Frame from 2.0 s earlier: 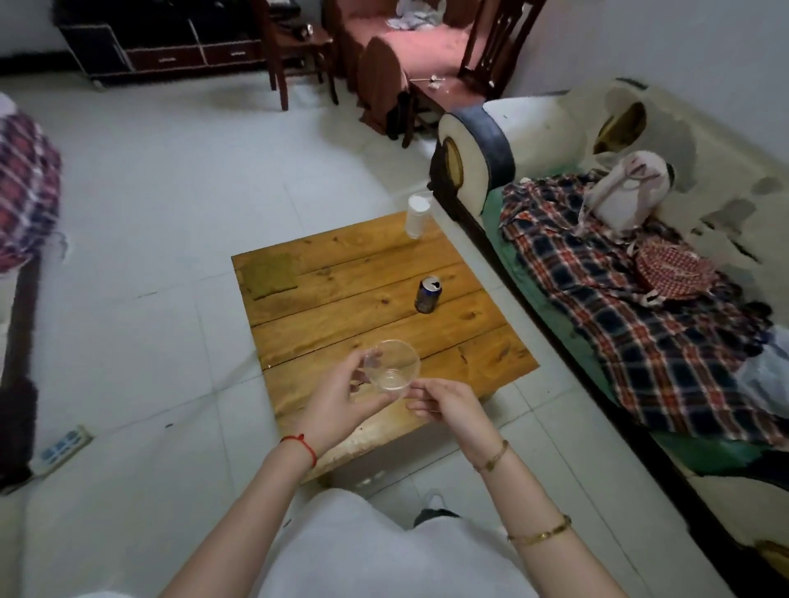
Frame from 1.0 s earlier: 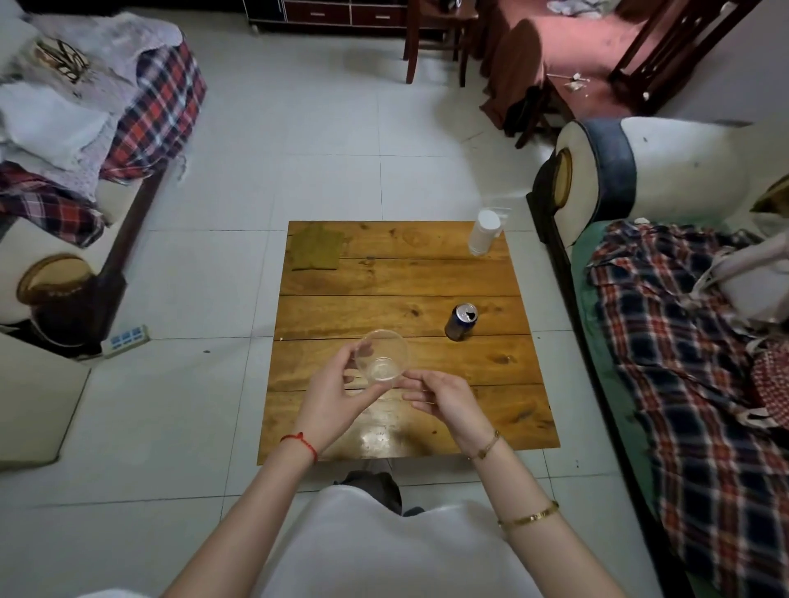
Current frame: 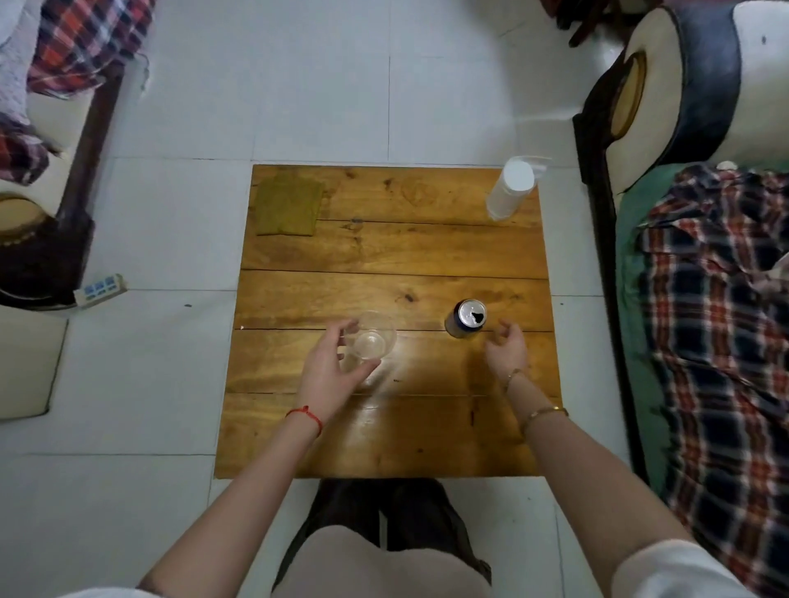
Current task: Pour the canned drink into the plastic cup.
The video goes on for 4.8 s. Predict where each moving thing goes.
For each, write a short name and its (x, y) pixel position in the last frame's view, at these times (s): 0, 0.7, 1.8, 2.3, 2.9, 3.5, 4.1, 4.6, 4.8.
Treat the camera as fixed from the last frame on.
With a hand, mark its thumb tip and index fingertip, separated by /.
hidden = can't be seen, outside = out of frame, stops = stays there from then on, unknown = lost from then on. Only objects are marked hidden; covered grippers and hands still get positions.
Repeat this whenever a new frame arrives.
clear plastic cup: (369, 339) (393, 336) (378, 362) (357, 348) (352, 317) (318, 296) (316, 270) (321, 259) (324, 257)
blue Pepsi can: (466, 318) (464, 321) (451, 327) (472, 304) (467, 277) (438, 229) (429, 176) (431, 147) (435, 145)
left hand: (381, 360)/(359, 318) (404, 356)/(386, 321) (388, 382)/(366, 346) (382, 374)/(353, 322) (372, 364)/(343, 283) (338, 351)/(306, 259) (335, 321)/(302, 232) (342, 311)/(310, 222) (343, 307)/(312, 219)
right hand: (489, 345)/(497, 324) (456, 343)/(475, 313) (433, 347)/(457, 320) (448, 332)/(485, 279) (449, 328)/(487, 223) (438, 296)/(452, 150) (447, 244)/(446, 89) (451, 221)/(452, 50) (455, 216)/(455, 50)

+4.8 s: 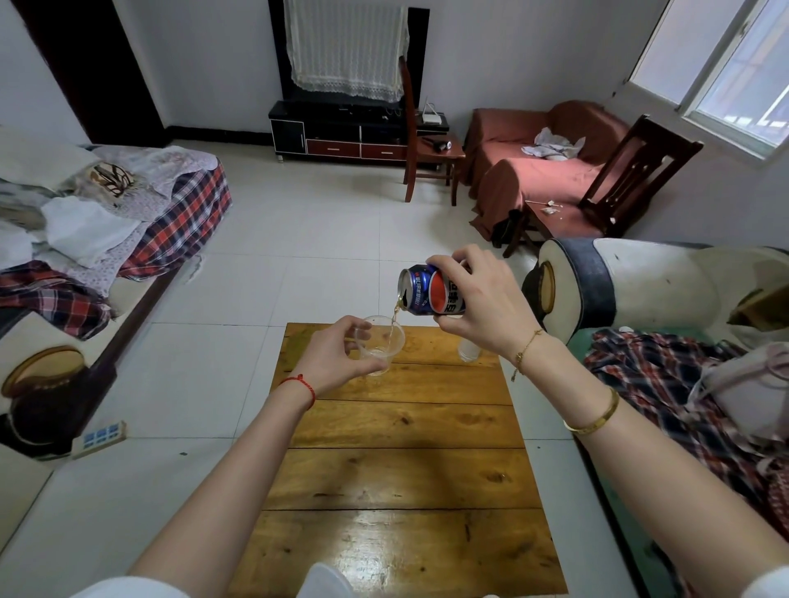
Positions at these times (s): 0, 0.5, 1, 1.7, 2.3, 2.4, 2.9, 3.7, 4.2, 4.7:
clear plastic cup: (378, 342) (377, 339) (379, 340) (384, 340) (386, 338) (387, 339) (391, 339) (398, 344) (399, 350) (402, 358)
blue Pepsi can: (432, 290) (432, 292) (432, 293) (439, 294) (441, 293) (441, 293) (446, 291) (455, 292) (453, 300) (454, 308)
left hand: (388, 364)/(371, 326) (388, 363)/(371, 324) (390, 362)/(373, 324) (394, 361)/(376, 324) (397, 359)/(378, 323) (397, 359)/(378, 322) (401, 359)/(383, 324) (409, 363)/(390, 329) (411, 371)/(392, 335) (415, 379)/(395, 340)
right hand: (440, 314)/(436, 263) (442, 315)/(437, 263) (442, 316)/(435, 265) (452, 316)/(443, 265) (453, 316)/(445, 264) (454, 315)/(444, 263) (460, 313)/(450, 262) (469, 314)/(459, 265) (468, 320)/(458, 271) (470, 328)/(458, 277)

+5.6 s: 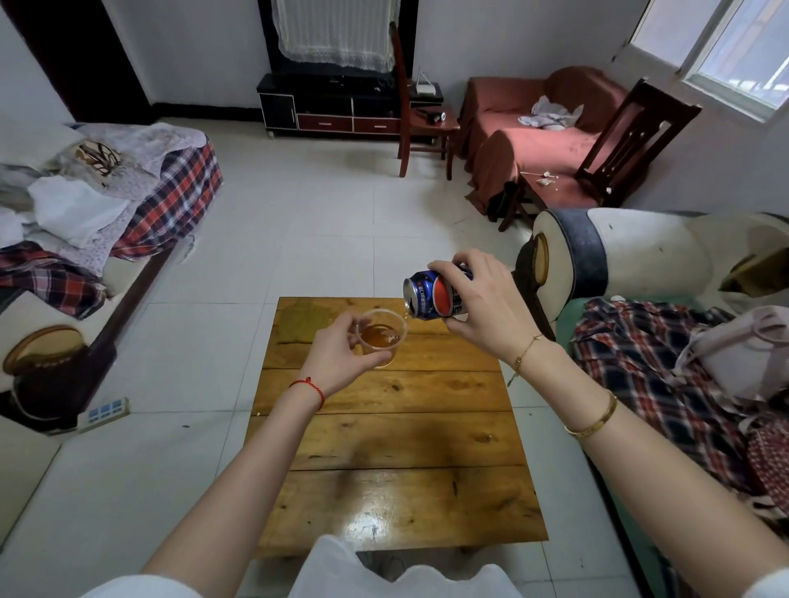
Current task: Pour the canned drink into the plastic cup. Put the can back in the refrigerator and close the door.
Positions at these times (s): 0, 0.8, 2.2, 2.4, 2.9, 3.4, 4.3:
clear plastic cup: (381, 334) (350, 379) (356, 427) stops
blue Pepsi can: (436, 295) (444, 371) (434, 419) (434, 419) (433, 423) (443, 417) (423, 401)
left hand: (391, 354)/(372, 320) (368, 391)/(346, 366) (368, 437)/(350, 415) (368, 438)/(351, 417) (372, 467)/(350, 454) (398, 445)/(402, 449) (393, 413)/(402, 418)
right hand: (450, 316)/(440, 265) (435, 390)/(452, 356) (421, 431)/(438, 412) (420, 431)/(438, 413) (420, 438)/(441, 416) (432, 429)/(452, 412) (423, 421)/(440, 390)

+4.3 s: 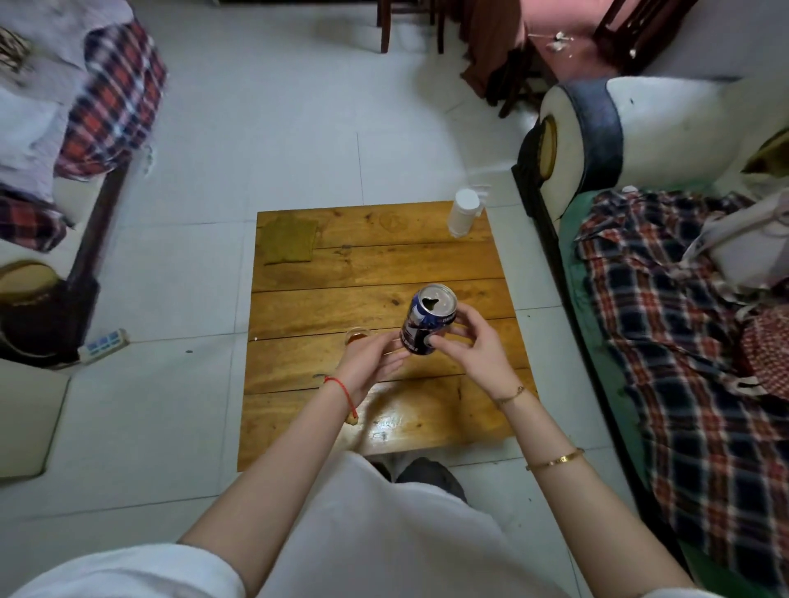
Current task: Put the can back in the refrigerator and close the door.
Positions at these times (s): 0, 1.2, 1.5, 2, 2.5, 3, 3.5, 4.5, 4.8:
blue Pepsi can: (428, 318) outside outside outside hidden hidden hidden hidden hidden
left hand: (395, 332)/(405, 336) outside outside outside unknown
right hand: (429, 340)/(446, 305) outside outside outside unknown

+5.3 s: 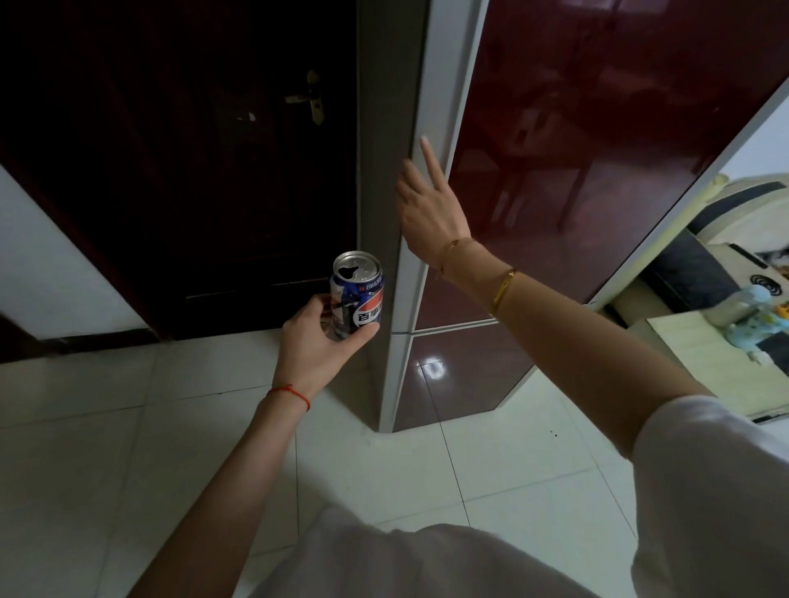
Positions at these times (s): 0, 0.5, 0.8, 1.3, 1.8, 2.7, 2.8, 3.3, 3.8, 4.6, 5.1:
blue Pepsi can: (356, 293) (359, 299) (379, 300) (452, 303) (511, 328) (747, 469) outside outside outside outside outside
dark red upper refrigerator door: (586, 154) (600, 145) (622, 154) (642, 185) (664, 229) outside outside outside outside outside outside
left hand: (375, 328)/(347, 306) (378, 333)/(351, 311) (398, 338)/(371, 310) (461, 351)/(433, 314) (507, 377)/(494, 326) (715, 517)/(678, 459) (754, 539)/(719, 484) outside outside outside outside
right hand: (410, 214)/(395, 172) (413, 203)/(405, 191) (448, 237)/(441, 234) (524, 300)/(600, 257) (634, 371)/(749, 342) outside outside outside outside outside outside

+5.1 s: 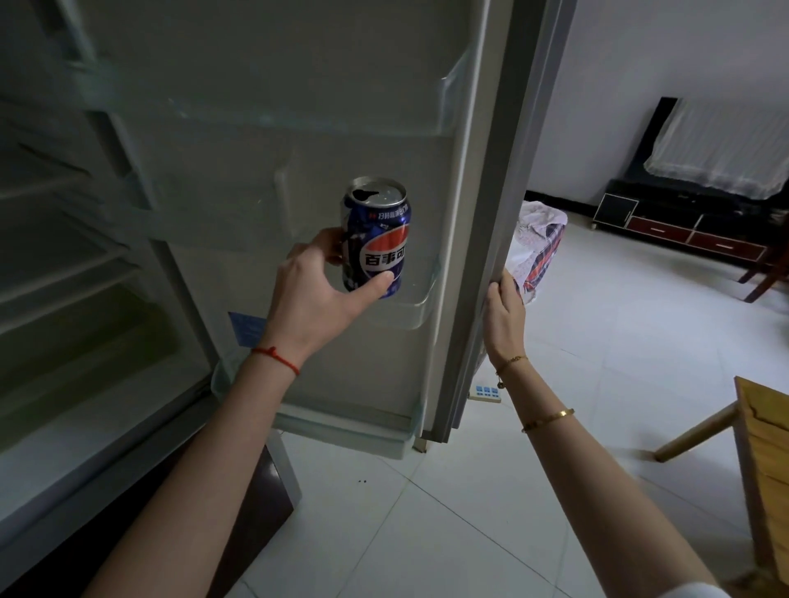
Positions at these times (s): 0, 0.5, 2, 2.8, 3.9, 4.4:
blue Pepsi can: (375, 238) (385, 261) (309, 332) (309, 332) hidden hidden
dark red upper refrigerator door: (327, 210) (324, 220) (378, 300) (181, 465) outside outside
left hand: (389, 277)/(360, 247) (398, 286)/(367, 267) (433, 468)/(365, 418) outside outside outside
right hand: (492, 282)/(493, 267) (496, 285)/(485, 264) (476, 378)/(461, 357) (294, 569)/(278, 495) outside outside

